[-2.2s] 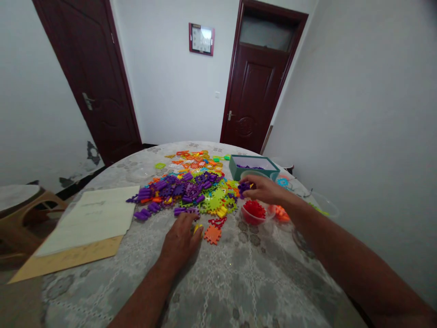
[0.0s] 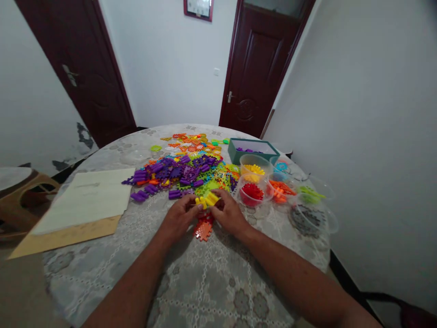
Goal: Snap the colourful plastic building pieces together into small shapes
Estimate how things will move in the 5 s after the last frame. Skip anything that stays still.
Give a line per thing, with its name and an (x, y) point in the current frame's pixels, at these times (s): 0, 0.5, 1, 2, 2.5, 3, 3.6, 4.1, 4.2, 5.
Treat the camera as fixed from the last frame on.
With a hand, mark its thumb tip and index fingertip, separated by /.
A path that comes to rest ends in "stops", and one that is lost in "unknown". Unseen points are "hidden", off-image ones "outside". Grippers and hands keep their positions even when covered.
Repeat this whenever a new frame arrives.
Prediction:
yellow ridged building piece: (201, 201) (203, 205) (220, 204) (235, 200) (258, 170) stops
yellow ridged building piece: (212, 199) (208, 203) (226, 189) (237, 196) (253, 165) stops
red flat building piece: (206, 219) (206, 219) (206, 219) (206, 219) (206, 219) (211, 212) (269, 174) (269, 177) (256, 190) (256, 190)
orange toothed square piece: (203, 231) (203, 231) (203, 231) (203, 231) (203, 231) (205, 229) (204, 229) (204, 220) (204, 217) (218, 205)
left hand: (204, 206)/(203, 203) (209, 210)/(206, 203) (206, 207)/(204, 210) (206, 236)/(211, 213) (205, 237)/(211, 211) (204, 232)/(211, 213) (201, 238)/(209, 224) (207, 226)/(207, 208) (207, 223)/(207, 205) (212, 222)/(214, 198)
right hand: (213, 208)/(212, 193) (205, 212)/(210, 202) (227, 194)/(226, 191) (235, 204)/(230, 195) (231, 193)/(225, 187) (220, 210)/(214, 209) (277, 177)/(273, 172) (278, 179)/(274, 174) (273, 179)/(270, 173) (226, 206)/(220, 198)

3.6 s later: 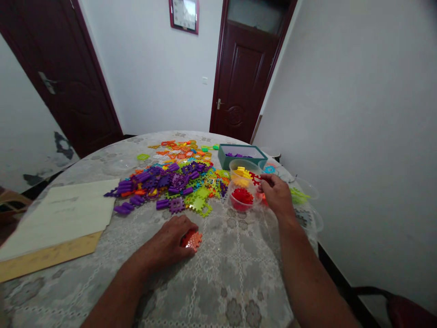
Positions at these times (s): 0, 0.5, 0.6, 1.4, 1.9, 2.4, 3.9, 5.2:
purple ridged building piece: (163, 205) (163, 205) (163, 205) (163, 205) hidden hidden (170, 210) (198, 229)
red flat building piece: (256, 179) (256, 181) (244, 195) (244, 195) (244, 195) hidden hidden hidden
orange toothed square piece: (193, 240) (193, 230) (193, 226) (207, 213) (267, 194) hidden hidden hidden
purple lattice square piece: (176, 206) (176, 206) (176, 206) (176, 206) (176, 206) (176, 206) (179, 208) (200, 225)
left hand: (190, 249)/(198, 233) (197, 236)/(197, 217) (197, 233)/(197, 213) (202, 231)/(203, 206) (171, 209)/(173, 199) (173, 215)/(170, 197) (172, 215)/(174, 204) (200, 208)/(201, 202)
right hand: (263, 181)/(260, 177) (265, 183)/(261, 178) (261, 183)/(257, 178) (215, 213)/(208, 205) (275, 182)/(272, 175) (213, 220)/(203, 219) (209, 226)/(201, 229) (202, 223)/(195, 214)

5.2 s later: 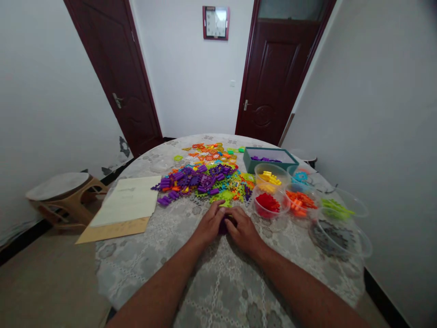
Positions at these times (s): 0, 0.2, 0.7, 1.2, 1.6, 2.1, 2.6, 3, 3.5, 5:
purple ridged building piece: (223, 227) (225, 223) (230, 231) (259, 157) hidden hidden hidden hidden hidden hidden
purple lattice square piece: (225, 223) (228, 223) (233, 230) (259, 157) hidden hidden hidden hidden hidden hidden
stack of lime green toothed pieces: (227, 197) (227, 197) (227, 197) (227, 197) (223, 201) (218, 208) (225, 213) (227, 210) (221, 208) (215, 201)
left hand: (225, 208)/(226, 202) (223, 206)/(225, 200) (213, 204)/(214, 195) (216, 212)/(217, 198) (215, 212)/(217, 200) (212, 205)/(215, 200) (220, 214)/(220, 206) (217, 206)/(218, 204) (219, 207)/(217, 200) (218, 206)/(215, 192)
right hand: (227, 221)/(220, 213) (224, 229)/(219, 221) (232, 236)/(224, 230) (264, 154)/(261, 147) (229, 198)/(225, 190) (220, 217)/(218, 208) (235, 209)/(233, 210) (236, 207)/(234, 207) (228, 216)/(227, 211) (235, 213)/(230, 206)

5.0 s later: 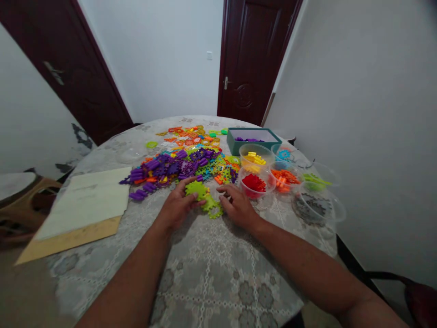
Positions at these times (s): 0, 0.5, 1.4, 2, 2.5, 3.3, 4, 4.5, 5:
stack of lime green toothed pieces: (197, 190) (191, 191) (202, 200) (192, 194) (202, 200) (209, 205) (198, 198) (199, 198) (212, 202)
lime green toothed square piece: (214, 210) (203, 204) (209, 209) (213, 212) (207, 214) (211, 232) (212, 229) (212, 220) (217, 203)
left hand: (200, 195)/(196, 180) (194, 198)/(190, 180) (206, 205)/(207, 191) (193, 189)/(192, 184) (212, 207)/(207, 189) (211, 218)/(211, 189) (204, 209)/(200, 185) (199, 207)/(201, 186) (207, 212)/(211, 190)
right hand: (220, 199)/(214, 192) (206, 211)/(206, 204) (211, 208)/(206, 191) (215, 208)/(210, 202) (217, 196)/(215, 190) (221, 198)/(218, 192) (211, 234)/(209, 217) (216, 226)/(208, 214) (213, 210)/(214, 193)

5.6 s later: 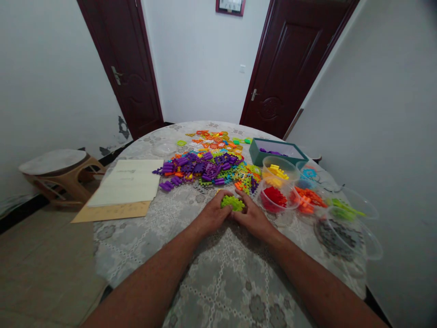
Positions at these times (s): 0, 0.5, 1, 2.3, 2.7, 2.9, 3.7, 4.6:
stack of lime green toothed pieces: (232, 203) (228, 199) (247, 199) (347, 208) stops
lime green toothed square piece: (236, 205) (231, 200) (252, 200) hidden hidden hidden hidden hidden
light blue lattice square piece: hidden hidden hidden hidden hidden hidden (233, 175) (231, 188)
yellow open frame piece: hidden hidden hidden (228, 195) (221, 201) stops
bunch of green and orange lattice pieces: hidden (251, 178) (251, 178) (251, 178) (247, 174) (245, 172) (224, 195) (235, 224)
left hand: (229, 208)/(233, 197) (228, 202)/(230, 185) (234, 198)/(236, 188) (224, 198)/(227, 195) (214, 192)/(217, 187) (214, 194)/(218, 187) (218, 202)/(219, 188) (217, 197)/(218, 189)
right hand: (231, 213)/(233, 191) (229, 206)/(230, 195) (252, 205)/(250, 191) (316, 203)/(308, 199) (229, 192)/(233, 178) (233, 173)/(243, 164) (224, 199)/(228, 191) (238, 198)/(234, 186)

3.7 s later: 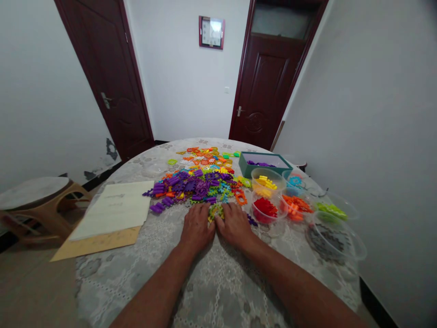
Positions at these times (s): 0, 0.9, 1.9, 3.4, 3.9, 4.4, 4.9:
light blue lattice square piece: (225, 190) (224, 203) (219, 213) (193, 215) (198, 215) (201, 215) (212, 228)
small light blue lattice piece: hidden (215, 234) (215, 234) (215, 234) (213, 234) (224, 218) (215, 228)
bunch of green and orange lattice pieces: (217, 211) (229, 240) stops
left hand: (212, 219)/(212, 205) (211, 215)/(211, 205) (213, 215)/(213, 204) (194, 217)/(194, 211) (199, 220)/(199, 210) (202, 220)/(202, 211) (221, 231)/(219, 224)
right hand: (218, 216)/(221, 207) (231, 213)/(227, 201) (227, 216)/(223, 211) (234, 232)/(232, 233) (220, 239)/(218, 237) (233, 216)/(231, 217) (224, 225)/(222, 226)

